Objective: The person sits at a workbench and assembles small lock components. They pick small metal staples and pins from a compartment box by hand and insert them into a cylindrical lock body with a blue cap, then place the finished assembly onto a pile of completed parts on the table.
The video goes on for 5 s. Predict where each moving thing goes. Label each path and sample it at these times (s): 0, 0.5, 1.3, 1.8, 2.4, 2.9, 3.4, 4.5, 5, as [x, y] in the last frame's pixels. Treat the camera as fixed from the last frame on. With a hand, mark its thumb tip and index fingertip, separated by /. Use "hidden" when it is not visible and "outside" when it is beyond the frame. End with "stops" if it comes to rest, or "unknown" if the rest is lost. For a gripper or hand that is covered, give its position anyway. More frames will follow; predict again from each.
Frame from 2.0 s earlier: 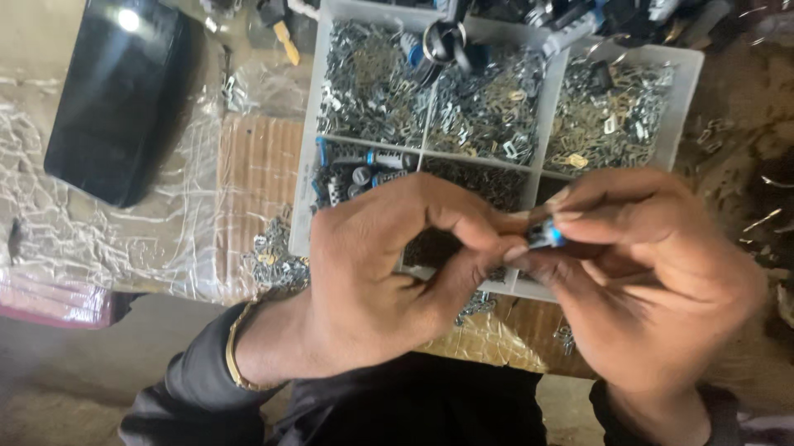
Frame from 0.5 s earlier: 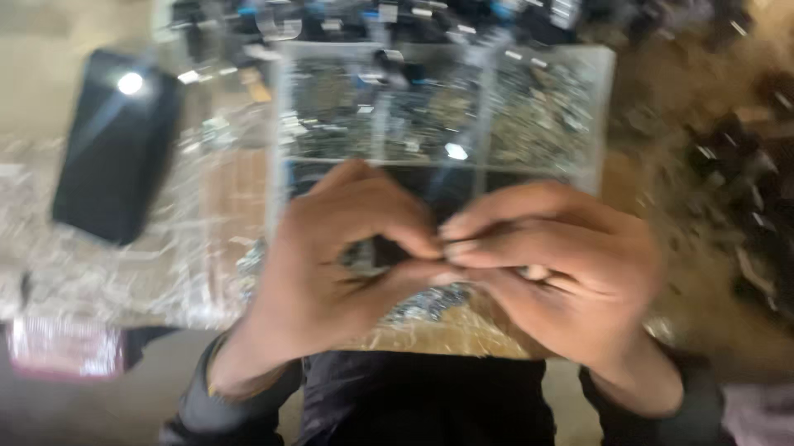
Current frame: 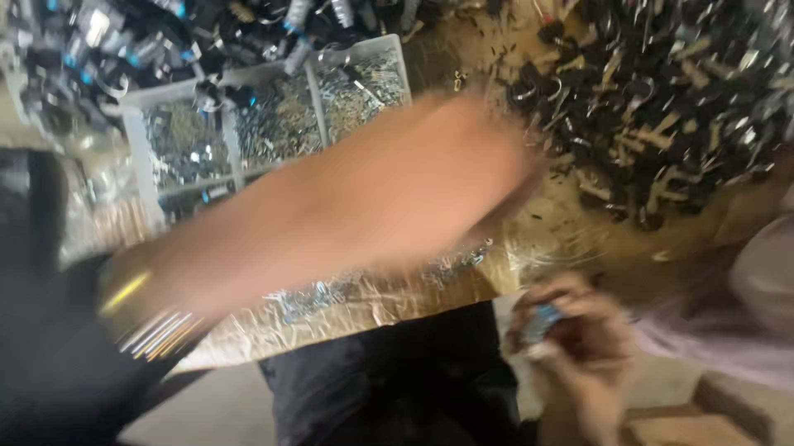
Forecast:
grey lock cylinder with blue cap: [540, 322] [486, 357] [571, 229] [614, 295] [444, 386] [434, 370] [422, 382] [487, 378] [405, 373]
left hand: [470, 195]/[464, 191] [529, 123]/[528, 118] [415, 354]/[412, 333] outside [352, 340]/[358, 309] [342, 375]/[333, 369] [398, 381]/[402, 361] [385, 372]/[390, 354] [380, 388]/[370, 368]
right hand: [526, 338]/[556, 299] [487, 380]/[505, 344] [552, 252]/[586, 228] [570, 299]/[610, 252] [450, 405]/[455, 361] [434, 395]/[440, 345] [432, 402]/[433, 368] [486, 403]/[497, 361] [427, 398]/[425, 359]

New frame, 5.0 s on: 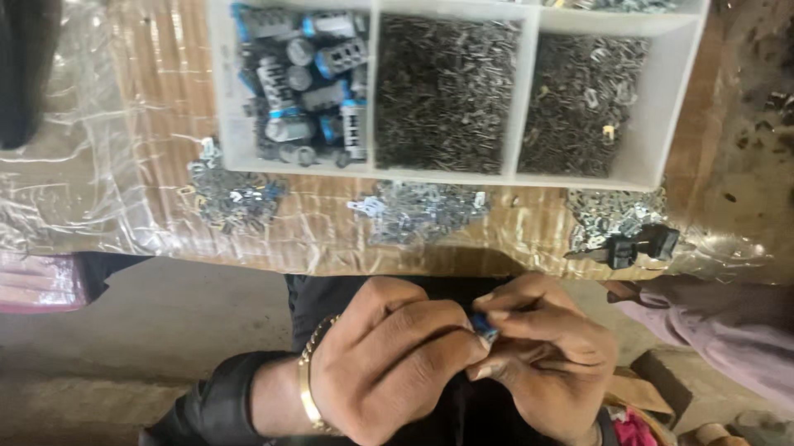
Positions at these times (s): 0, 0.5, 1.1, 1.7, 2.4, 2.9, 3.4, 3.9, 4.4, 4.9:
grey lock cylinder with blue cap: [483, 330] [368, 372] [436, 331] [469, 333] [517, 310] [503, 321] [494, 318] [440, 327] [446, 341] [507, 337]
left hand: [462, 344]/[471, 328] [354, 383]/[352, 373] [348, 303]/[304, 256] [336, 281]/[337, 250] [343, 304]/[346, 286] [338, 283]/[348, 260] [476, 340]/[489, 327] [363, 299]/[339, 248] [312, 277]/[303, 241] [450, 336]/[456, 327]
right hand: [483, 352]/[496, 313] [382, 374]/[386, 345] [440, 366]/[440, 313] [469, 357]/[475, 314] [511, 336]/[531, 292] [494, 344]/[524, 281] [491, 348]/[504, 297] [442, 346]/[443, 298] [443, 356]/[451, 307] [499, 361]/[518, 312]

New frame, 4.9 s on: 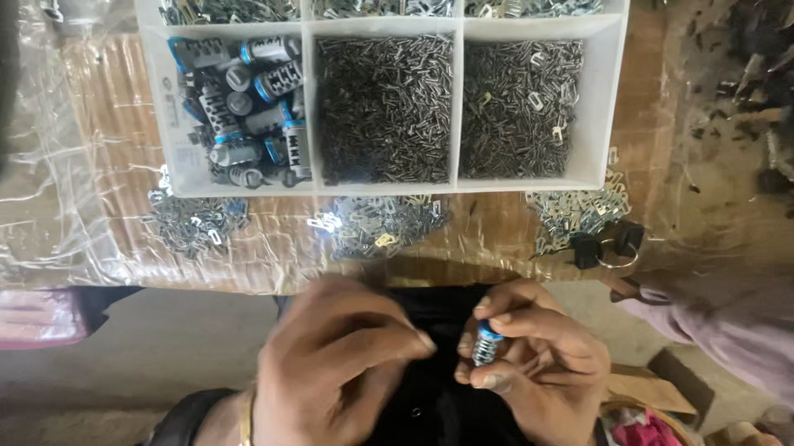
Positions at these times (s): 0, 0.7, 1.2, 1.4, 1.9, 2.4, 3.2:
grey lock cylinder with blue cap: [486, 344] [451, 386] [543, 354] [553, 374] [494, 345] [566, 356] [509, 336]
left hand: [424, 347]/[425, 338] [437, 384]/[447, 344] [502, 296]/[519, 230] [471, 299]/[504, 260] [459, 373]/[466, 370] [500, 263]/[518, 202] [469, 372]/[474, 356]
right hand: [480, 370]/[496, 318] [462, 394]/[462, 361] [544, 380]/[565, 343] [546, 395]/[566, 350] [490, 368]/[502, 327] [568, 386]/[583, 341] [508, 367]/[528, 317]

